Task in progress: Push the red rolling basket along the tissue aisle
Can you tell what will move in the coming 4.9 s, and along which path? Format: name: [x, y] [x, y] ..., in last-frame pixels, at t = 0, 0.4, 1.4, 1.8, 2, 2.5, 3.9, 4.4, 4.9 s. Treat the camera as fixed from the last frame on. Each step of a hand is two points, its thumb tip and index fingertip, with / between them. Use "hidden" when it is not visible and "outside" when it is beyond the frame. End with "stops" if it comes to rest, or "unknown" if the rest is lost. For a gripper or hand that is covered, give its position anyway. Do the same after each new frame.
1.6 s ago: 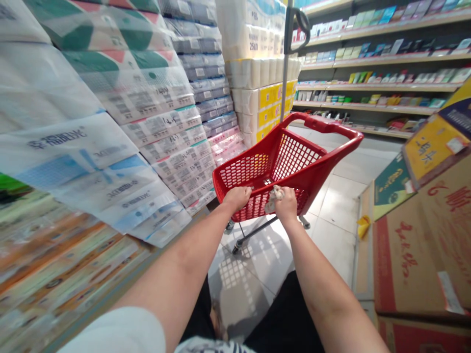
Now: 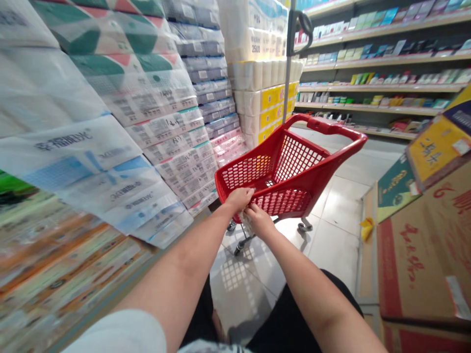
crumpled grayish cleaning rag: [245, 218] [255, 208] [274, 203] [279, 199] [291, 192] [291, 194] [311, 178] [308, 193] [305, 206]
left hand: [253, 191]/[251, 198] [253, 190]/[251, 198] [252, 192]/[251, 199] [269, 187]/[267, 188] [274, 189]/[269, 194] [269, 189]/[269, 194] [266, 194]/[267, 196] stops
right hand: [248, 218]/[242, 214] [263, 211]/[256, 204] [280, 205]/[274, 198] [285, 199]/[281, 196] [296, 195]/[294, 186] [295, 199]/[293, 190] [303, 180]/[321, 170] unknown

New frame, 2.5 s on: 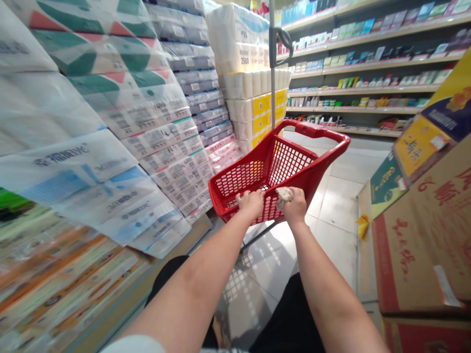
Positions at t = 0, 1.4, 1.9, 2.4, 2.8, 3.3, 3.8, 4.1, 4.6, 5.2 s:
crumpled grayish cleaning rag: [283, 195] [301, 178] [300, 193] [299, 206] [275, 204] [273, 211] [270, 218] [261, 220] [288, 216] [254, 223]
right hand: [288, 200]/[285, 191] [294, 180]/[310, 170] unknown

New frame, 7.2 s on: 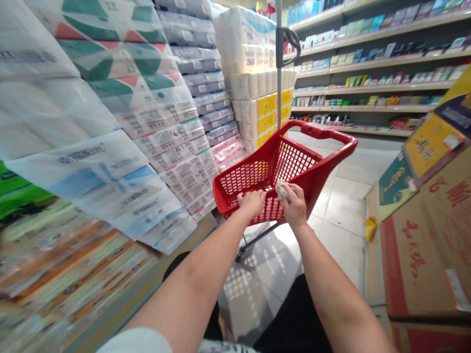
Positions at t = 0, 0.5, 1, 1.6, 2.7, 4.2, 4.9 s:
crumpled grayish cleaning rag: [282, 190] [287, 197] [285, 201] [282, 196] [271, 203] [284, 197] [291, 195]
right hand: [285, 195]/[283, 185] [290, 195]/[292, 193] [286, 202]/[287, 200] [282, 199]/[282, 195] [272, 205]/[270, 201] [287, 200]/[285, 196] [293, 199]/[292, 193]

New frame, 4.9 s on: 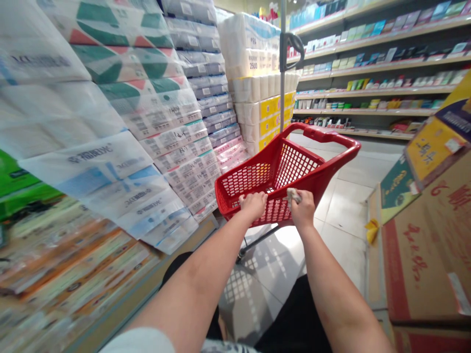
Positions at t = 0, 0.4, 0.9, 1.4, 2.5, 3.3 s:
crumpled grayish cleaning rag: [293, 196] [293, 199] [292, 201] [299, 195] [282, 201] [284, 200]
right hand: [295, 200]/[294, 194] [295, 202]/[295, 198] [295, 202]/[294, 198] [301, 198]/[302, 192] [284, 203]/[283, 200] [285, 199]/[286, 196]

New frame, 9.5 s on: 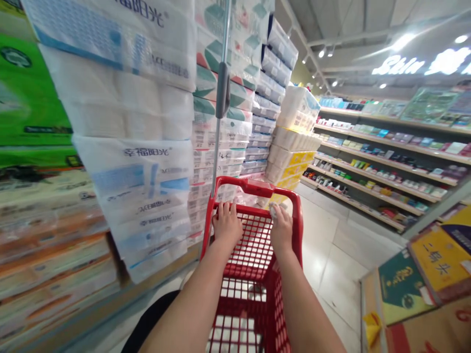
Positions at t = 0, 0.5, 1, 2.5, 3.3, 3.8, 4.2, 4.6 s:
crumpled grayish cleaning rag: [275, 209] [268, 209] [268, 209] [259, 207] [250, 208] [239, 205] [248, 205] [252, 208]
left hand: [238, 219]/[236, 204] [240, 217]/[237, 204] [240, 219]/[238, 205] [252, 221]/[259, 207] [244, 219]/[250, 205] [243, 219]/[246, 203] [251, 222]/[253, 206] [251, 222]/[253, 206]
right hand: [278, 223]/[270, 206] [274, 226]/[267, 205] [274, 223]/[265, 209] [260, 228]/[266, 201] [268, 226]/[265, 210] stops

